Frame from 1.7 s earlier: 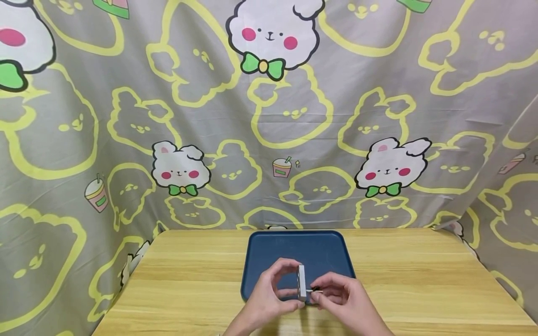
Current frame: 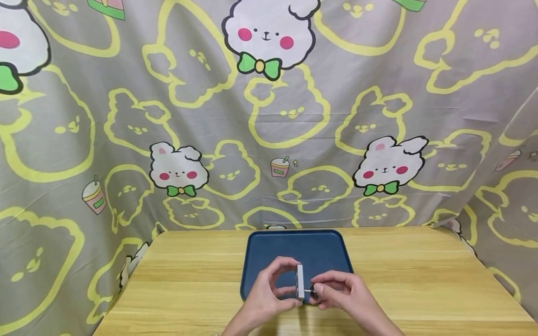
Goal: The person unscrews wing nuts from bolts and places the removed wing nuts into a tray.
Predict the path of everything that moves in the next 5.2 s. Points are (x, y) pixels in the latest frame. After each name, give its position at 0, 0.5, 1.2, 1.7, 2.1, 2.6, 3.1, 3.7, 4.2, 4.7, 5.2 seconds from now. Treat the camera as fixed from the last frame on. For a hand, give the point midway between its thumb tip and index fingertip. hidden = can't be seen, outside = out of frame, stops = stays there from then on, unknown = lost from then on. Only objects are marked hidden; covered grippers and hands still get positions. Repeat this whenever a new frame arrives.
gray metal block with bolt: (300, 282) (302, 284) (299, 280) (298, 279) (298, 279) (301, 282) (301, 272) (301, 266) (298, 268) (302, 272) (304, 274)
black wing nut: (314, 291) (317, 293) (313, 287) (314, 287) (311, 287) (316, 291) (315, 280) (315, 274) (312, 278) (317, 280) (318, 283)
left hand: (302, 284) (304, 285) (301, 282) (301, 282) (300, 283) (303, 285) (302, 275) (303, 270) (300, 272) (304, 276) (306, 276)
right hand: (315, 287) (315, 291) (310, 295) (311, 299) (314, 279) (313, 285) (311, 278) (310, 281) (308, 283) (317, 272) (315, 279)

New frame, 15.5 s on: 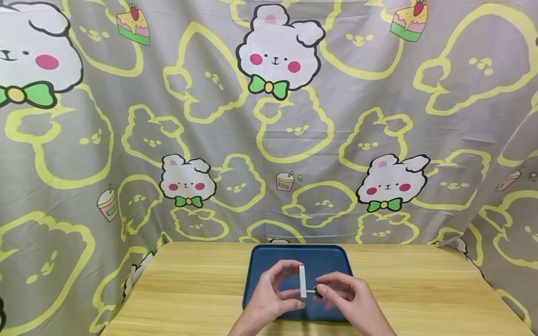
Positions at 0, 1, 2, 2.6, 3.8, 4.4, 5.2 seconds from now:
right hand: (318, 285) (318, 296) (314, 294) (312, 297) (319, 286) (318, 291) (314, 292)

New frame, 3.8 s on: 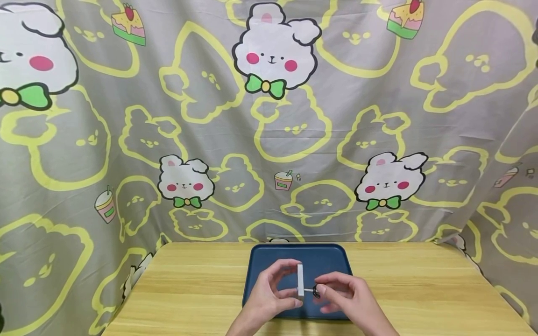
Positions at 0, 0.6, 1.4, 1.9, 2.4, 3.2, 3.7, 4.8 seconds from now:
right hand: (318, 285) (317, 290) (313, 291) (312, 295) (311, 301) (314, 287) (318, 284) (317, 293)

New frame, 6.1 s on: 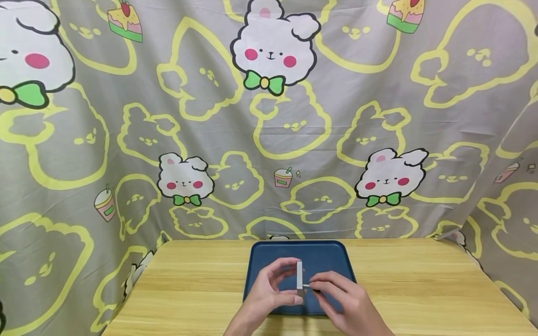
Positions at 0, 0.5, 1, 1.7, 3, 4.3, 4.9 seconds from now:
right hand: (311, 297) (310, 291) (319, 279) (316, 290) (313, 293) (317, 281) (317, 288)

